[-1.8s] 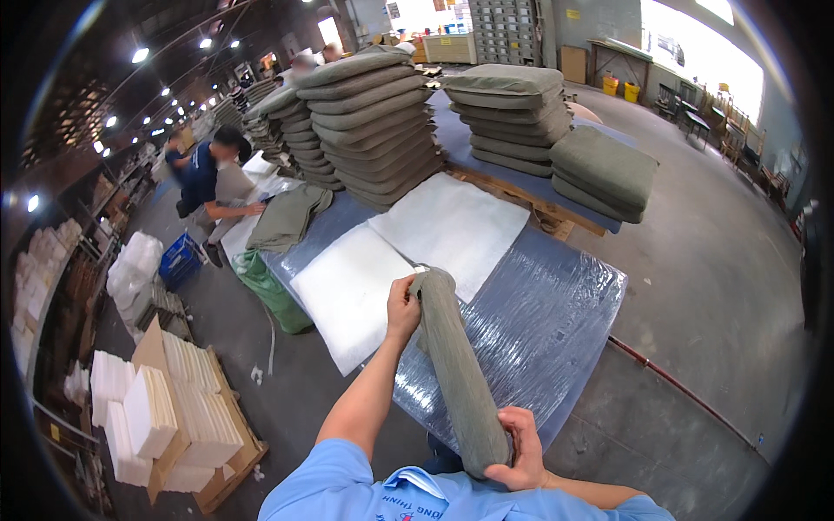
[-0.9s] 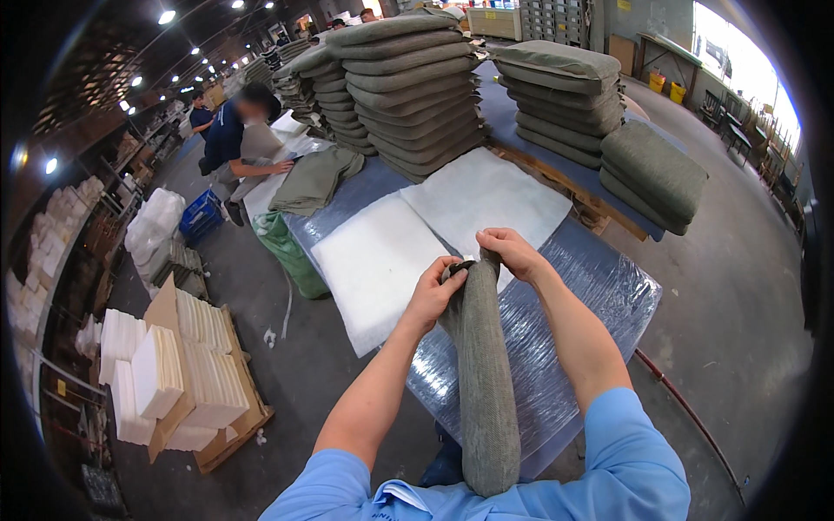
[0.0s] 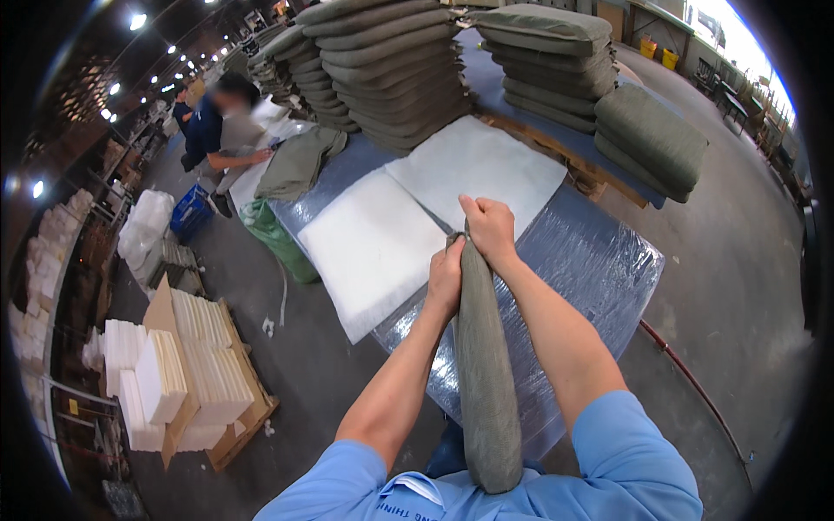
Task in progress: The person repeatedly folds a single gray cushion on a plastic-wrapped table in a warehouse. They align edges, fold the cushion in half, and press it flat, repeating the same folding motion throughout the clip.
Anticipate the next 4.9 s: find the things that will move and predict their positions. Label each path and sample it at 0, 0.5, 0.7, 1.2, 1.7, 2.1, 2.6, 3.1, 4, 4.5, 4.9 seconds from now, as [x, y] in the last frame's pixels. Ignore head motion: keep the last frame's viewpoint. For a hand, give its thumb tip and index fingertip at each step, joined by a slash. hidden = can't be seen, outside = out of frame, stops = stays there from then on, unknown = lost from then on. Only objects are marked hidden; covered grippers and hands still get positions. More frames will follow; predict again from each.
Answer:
gray-green fabric cushion: [483, 365] [474, 359] [478, 358] [477, 360] [467, 360] [474, 356] [477, 370] [448, 360] [501, 432] [508, 439] [505, 448]
left hand: [459, 235]/[473, 249] [423, 237]/[425, 235] [431, 227]/[438, 225] [414, 196]/[418, 196] [407, 185]/[421, 195] [421, 208]/[458, 232] [461, 231]/[473, 247] [413, 239]/[417, 249] [395, 387]/[415, 391] [440, 393]/[439, 392] [446, 377]/[443, 376]
right hand: [464, 194]/[475, 221] [470, 220]/[464, 230] [477, 223]/[465, 224] [458, 223]/[448, 243] [458, 228]/[450, 246] [462, 212]/[458, 214] [436, 200]/[452, 216] [475, 220]/[480, 221] [619, 361]/[611, 357] [581, 388]/[587, 365] [470, 386]/[472, 373]

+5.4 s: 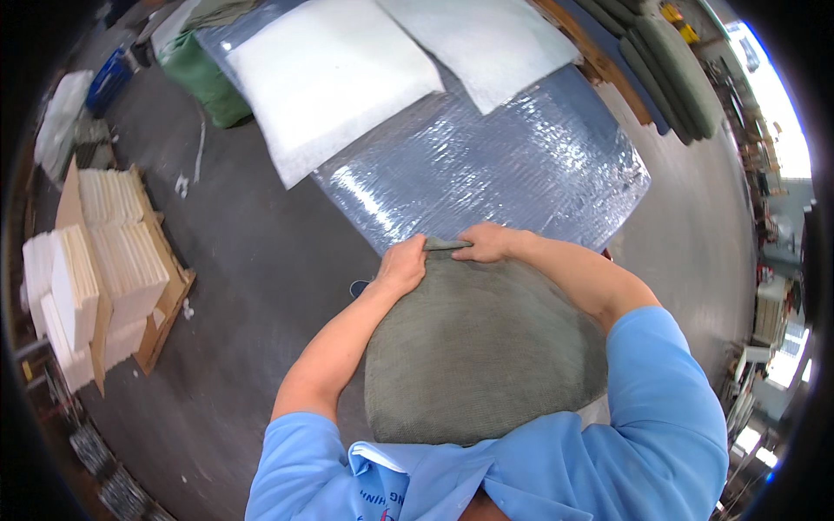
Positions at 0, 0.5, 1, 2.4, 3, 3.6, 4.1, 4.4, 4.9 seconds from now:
gray-green fabric cushion: [480, 345] [464, 351] [478, 354] [487, 328] [491, 320] [496, 298] [482, 282] [474, 288] [466, 320]
left hand: [426, 250]/[421, 246] [418, 244]/[412, 240] [420, 241]/[413, 236] [387, 285]/[373, 277] [336, 323]/[365, 304] [321, 326]/[373, 305] [287, 253]/[347, 242] [286, 256]/[346, 243] [381, 305]/[413, 286]
right hand: [452, 255]/[459, 245] [439, 249]/[453, 245] [470, 245]/[485, 244] [585, 237]/[561, 259] [655, 255]/[619, 253] [641, 248]/[609, 250] [624, 266]/[598, 261] [616, 270]/[586, 267] [495, 300]/[473, 278]

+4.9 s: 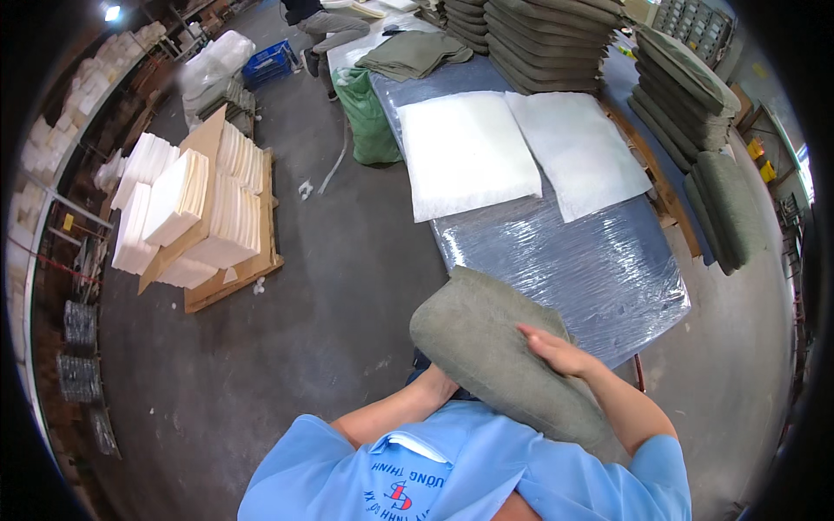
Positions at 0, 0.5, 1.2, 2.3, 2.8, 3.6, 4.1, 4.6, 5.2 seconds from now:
gray-green fabric cushion: [508, 354] [593, 283] [484, 373] [482, 371] [467, 364] [478, 377] [497, 360] stops
left hand: [451, 323]/[478, 321] [626, 310]/[637, 264] [484, 321]/[482, 309] [452, 296]/[453, 293] [463, 290]/[466, 281] [523, 310]/[527, 306] stops
right hand: [535, 333]/[524, 325] [622, 282]/[606, 252] [575, 418]/[554, 396] [571, 377]/[562, 386] [535, 334]/[542, 333] [533, 327]/[538, 333] [537, 326]/[541, 331] [536, 324]/[541, 330] [537, 332]/[545, 339]

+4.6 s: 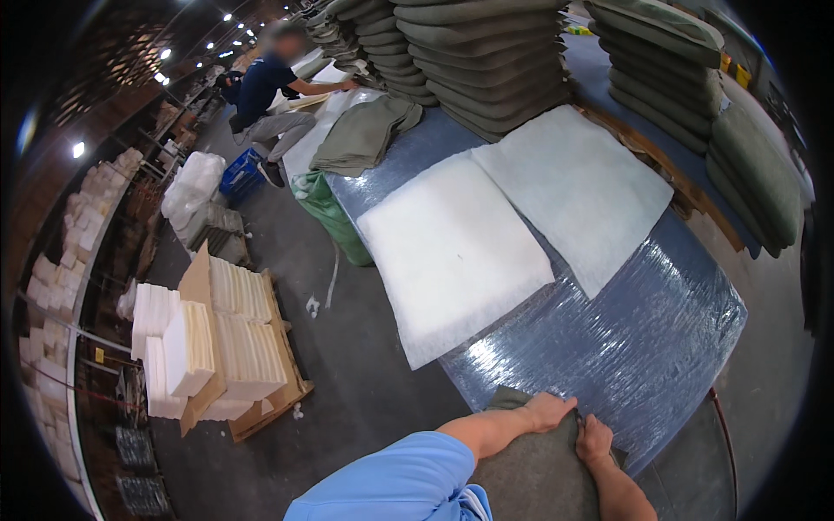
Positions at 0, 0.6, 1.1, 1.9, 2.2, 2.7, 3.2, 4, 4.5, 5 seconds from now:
gray-green fabric cushion: [542, 472] [541, 476] [533, 478] [540, 471] [540, 464] [540, 462] [549, 459] [541, 478] [537, 478] [529, 486]
left hand: [562, 413]/[570, 403] [560, 414]/[569, 404] [564, 418]/[556, 409] [558, 412]/[545, 408] [564, 415]/[552, 409] [561, 424]/[557, 415] [560, 421]/[564, 410] [564, 416]/[563, 407] [568, 412]/[562, 405] [550, 434]/[540, 421]
right hand: [579, 422]/[586, 425] [582, 431]/[592, 435] [588, 431]/[595, 434] [588, 429]/[596, 433] [589, 427]/[596, 430] [594, 423]/[599, 426] [588, 420]/[594, 421] [590, 437]/[598, 435] [596, 433]/[597, 431] [588, 443]/[596, 443]

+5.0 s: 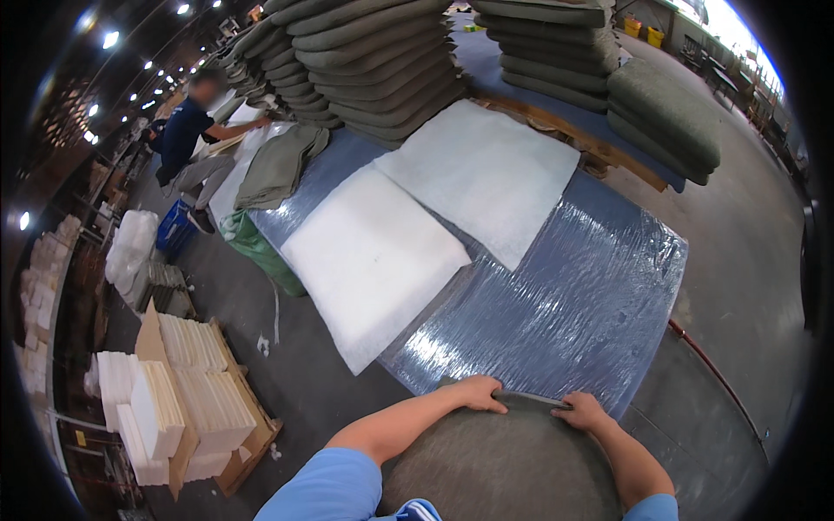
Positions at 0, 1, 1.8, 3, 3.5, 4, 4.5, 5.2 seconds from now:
gray-green fabric cushion: [506, 462] [508, 455] [502, 454] [486, 458] [477, 417] [537, 368] [536, 358] [554, 350]
left hand: [507, 407]/[494, 398] [502, 387]/[494, 366] [466, 403]/[452, 415] [418, 388]/[434, 389] [513, 366]/[473, 284] [572, 317]/[525, 246] [537, 194]/[530, 203] [570, 156]/[571, 169]
right hand: [551, 406]/[560, 404] [561, 407]/[570, 389] [574, 421]/[586, 432] [575, 398]/[584, 411] [551, 312]/[556, 302] [588, 182]/[572, 182] [593, 170]/[587, 204] [590, 190]/[569, 215]

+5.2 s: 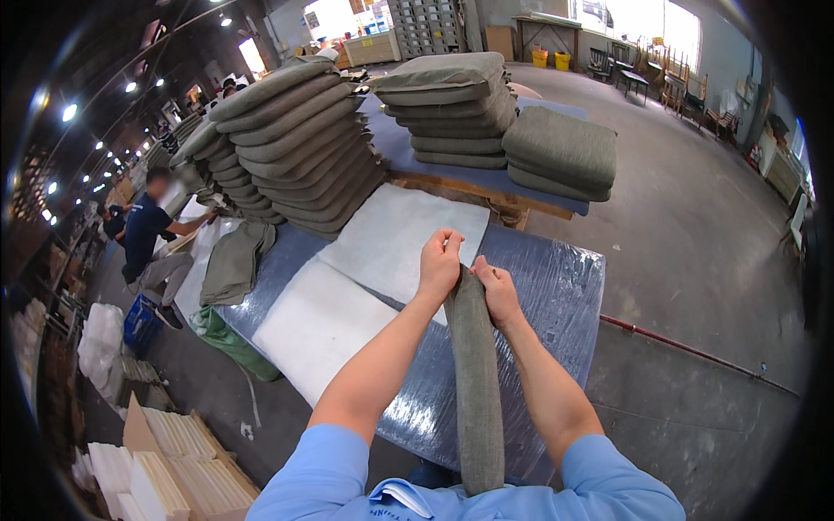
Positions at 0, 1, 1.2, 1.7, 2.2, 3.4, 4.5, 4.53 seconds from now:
gray-green fabric cushion: [477, 378] [481, 381] [478, 387] [483, 396] [465, 392] [471, 376] [468, 368] [468, 369]
left hand: [458, 234]/[462, 242] [497, 259]/[496, 277] [508, 289]/[501, 270] [501, 281]/[494, 278] [467, 278]/[469, 275] [459, 221]/[459, 238] [478, 278]/[473, 283] [476, 277]/[472, 285]
right hand: [476, 256]/[465, 278] [516, 257]/[505, 263] [528, 257]/[515, 271] [493, 224]/[509, 256] [452, 229]/[468, 251] [480, 263]/[469, 278] [491, 232]/[490, 238] [505, 235]/[500, 236]

